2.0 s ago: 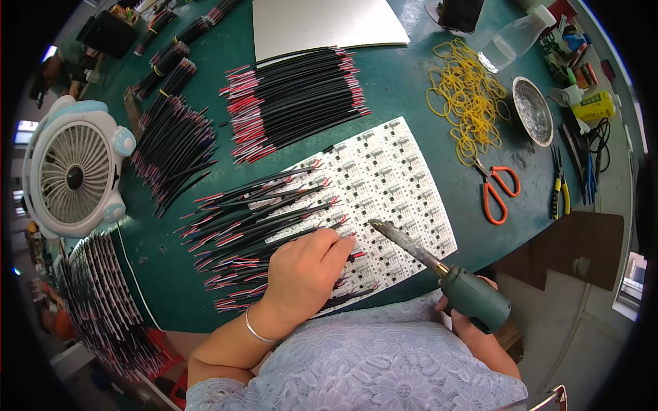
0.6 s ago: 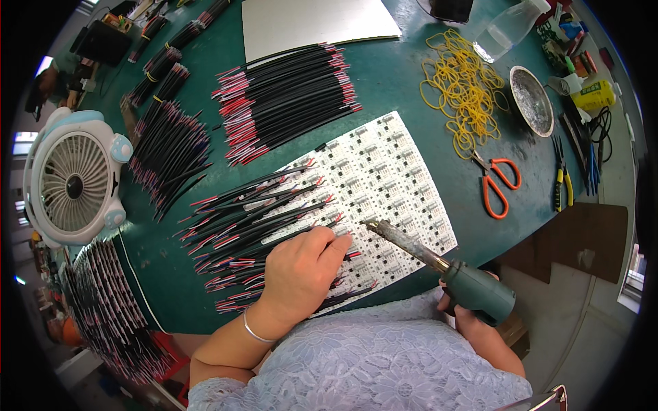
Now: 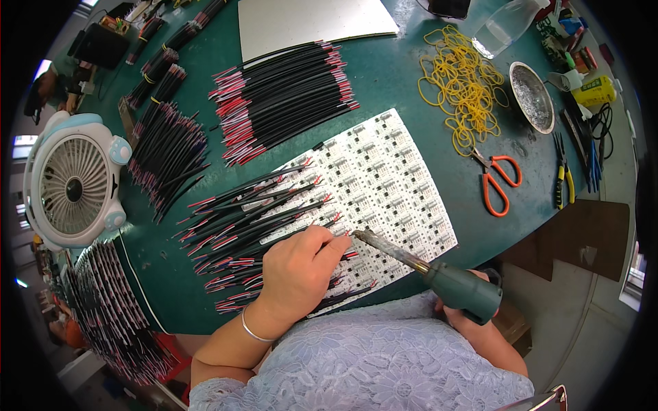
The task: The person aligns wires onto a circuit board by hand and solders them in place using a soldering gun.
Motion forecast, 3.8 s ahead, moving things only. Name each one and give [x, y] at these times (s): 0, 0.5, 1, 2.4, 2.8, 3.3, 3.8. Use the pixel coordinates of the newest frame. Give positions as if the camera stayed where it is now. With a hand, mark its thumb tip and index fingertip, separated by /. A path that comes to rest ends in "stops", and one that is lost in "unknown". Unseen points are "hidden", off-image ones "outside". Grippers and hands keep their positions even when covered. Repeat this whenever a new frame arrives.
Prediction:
green soldering gun: [450, 282] [458, 287] [458, 285] [488, 268] [477, 285] [469, 290] [453, 293]
small bunch of black wires with red tips: [338, 257] [338, 256] [337, 257] [299, 280] [341, 270] [343, 284] [345, 283]
left hand: [329, 255]/[344, 243] [328, 254]/[344, 242] [327, 253]/[343, 242] [320, 276]/[313, 265] [332, 270]/[340, 260] [329, 278]/[347, 269] [333, 274]/[349, 259]
right hand: [437, 306]/[440, 284] [448, 307]/[447, 290] [438, 308]/[442, 285] [475, 298]/[466, 262] [470, 315]/[459, 275] [455, 313]/[450, 299] [441, 314]/[440, 302]

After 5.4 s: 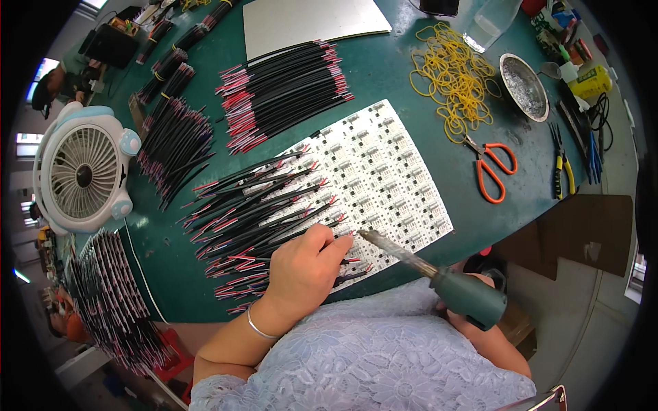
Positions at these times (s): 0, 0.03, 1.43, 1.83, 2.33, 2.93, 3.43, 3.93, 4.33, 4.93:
green soldering gun: [454, 288] [459, 288] [483, 211] [471, 193] [470, 194] [470, 191] [487, 283] [452, 290] [448, 291] [454, 292]
small bunch of black wires with red tips: [341, 262] [342, 261] [340, 263] [316, 258] [342, 268] [335, 261] [348, 267] stops
left hand: [333, 256]/[347, 242] [330, 257]/[347, 242] [336, 254]/[346, 242] [328, 255]/[337, 247] [336, 263]/[346, 252] [326, 266]/[335, 255] [339, 266]/[353, 254] [340, 269]/[353, 251] [341, 269]/[354, 250] [343, 264]/[353, 253]
right hand: [440, 306]/[439, 293] [441, 306]/[440, 294] [490, 241]/[459, 215] [479, 221]/[451, 201] [480, 222]/[446, 205] [479, 221]/[448, 198] [480, 312]/[461, 280] [443, 310]/[445, 298] [440, 313]/[441, 300] [444, 312]/[445, 295]

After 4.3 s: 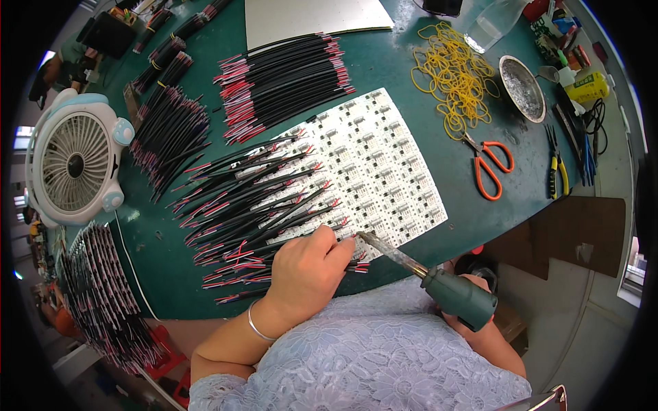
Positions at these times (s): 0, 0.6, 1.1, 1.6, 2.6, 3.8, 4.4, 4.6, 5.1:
green soldering gun: [444, 287] [451, 288] [459, 292] [451, 291] [457, 147] [462, 151] [459, 132] [447, 126] [438, 126]
small bunch of black wires with red tips: [349, 267] [346, 265] [345, 263] [342, 262] [99, 285] hidden hidden hidden hidden
bunch of black wires with red and blue tips: hidden hidden hidden hidden hidden [171, 108] [159, 113] [125, 110] [128, 180]
left hand: [337, 264]/[351, 244] [340, 259]/[351, 247] [335, 259]/[348, 246] [329, 258]/[347, 248] [70, 268]/[72, 249] [182, 123]/[179, 104] [175, 100]/[169, 93] [128, 105]/[130, 102] [118, 167]/[118, 160]
right hand: [437, 309]/[437, 295] [441, 308]/[442, 291] [443, 306]/[441, 296] [440, 313]/[437, 301] [449, 173]/[434, 146] [465, 174]/[444, 152] [459, 153]/[442, 137] [453, 146]/[431, 135] [444, 150]/[423, 131]

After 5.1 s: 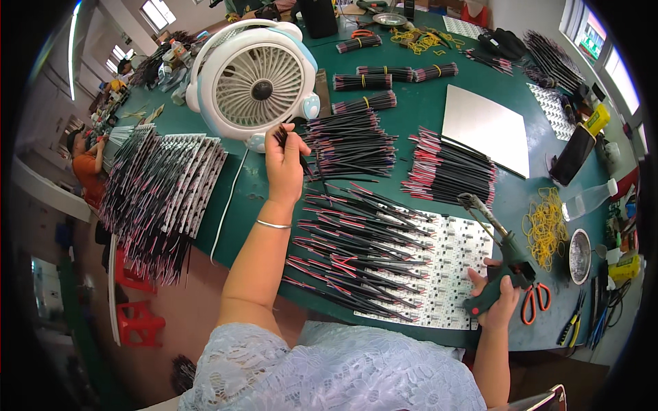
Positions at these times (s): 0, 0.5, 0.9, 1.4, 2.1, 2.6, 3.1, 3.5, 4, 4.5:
green soldering gun: [511, 259] [514, 259] [510, 256] [510, 252] [565, 281] [497, 283] [481, 290] [471, 293] [466, 289] [476, 289]
bunch of black wires with red and blue tips: [291, 148] [318, 177] [279, 136] [272, 161] [412, 200] [394, 215] stops
left hand: [292, 133]/[293, 127] [322, 182]/[324, 173] [296, 130]/[299, 126] [266, 139]/[272, 137] [424, 215]/[441, 210] [408, 230]/[426, 222] [405, 222]/[424, 220] stops
right hand: [507, 275]/[500, 258] [512, 275]/[502, 260] [508, 274]/[499, 259] [509, 267]/[499, 252] [560, 306]/[550, 281] [483, 305]/[488, 278] [463, 315]/[465, 297] [452, 322]/[457, 302] [453, 313]/[458, 298] [463, 306]/[467, 290]

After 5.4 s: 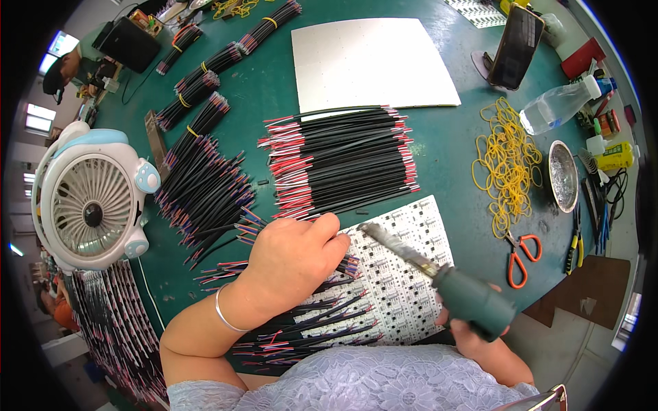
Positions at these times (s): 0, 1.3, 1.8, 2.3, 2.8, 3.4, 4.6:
green soldering gun: [459, 290] [492, 287] [450, 296] [439, 300] [450, 300] [440, 296] [463, 296]
bunch of black wires with red and blue tips: [300, 248] [302, 272] stops
left hand: [329, 251]/[340, 241] [331, 269]/[342, 257] [334, 266]/[346, 251] [333, 269]/[344, 256] [333, 268]/[344, 256] [331, 269]/[341, 255] [326, 272]/[341, 259]
right hand: [434, 324]/[437, 301] [478, 325]/[462, 289] [435, 329]/[443, 295] [433, 329]/[430, 319] [440, 329]/[440, 299] [438, 322]/[438, 297] [454, 323]/[450, 297]

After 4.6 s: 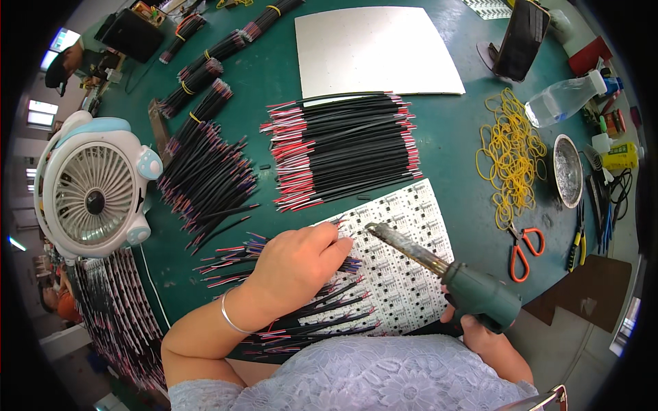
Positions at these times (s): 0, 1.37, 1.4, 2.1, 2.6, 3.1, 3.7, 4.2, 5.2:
green soldering gun: [468, 286] [483, 267] [483, 267] [461, 296] [447, 300] [462, 300] [449, 308] [483, 293] [445, 301]
bunch of black wires with red and blue tips: [303, 256] [301, 289] [308, 286] [311, 274] [311, 275] [312, 273] [313, 275] [306, 295] [309, 273]
left hand: [330, 257]/[346, 244] [329, 286]/[341, 264] [334, 287]/[343, 265] [334, 271]/[351, 255] [340, 269]/[349, 255] [341, 273]/[350, 257] [342, 276]/[352, 259] [332, 287]/[345, 264] [333, 276]/[348, 258]
right hand: [458, 313]/[454, 286] [483, 304]/[464, 263] [482, 303]/[463, 262] [452, 326]/[449, 301] [440, 326]/[440, 304] [451, 326]/[447, 310] [441, 337]/[443, 311] [475, 328]/[463, 288] [439, 327]/[442, 300]

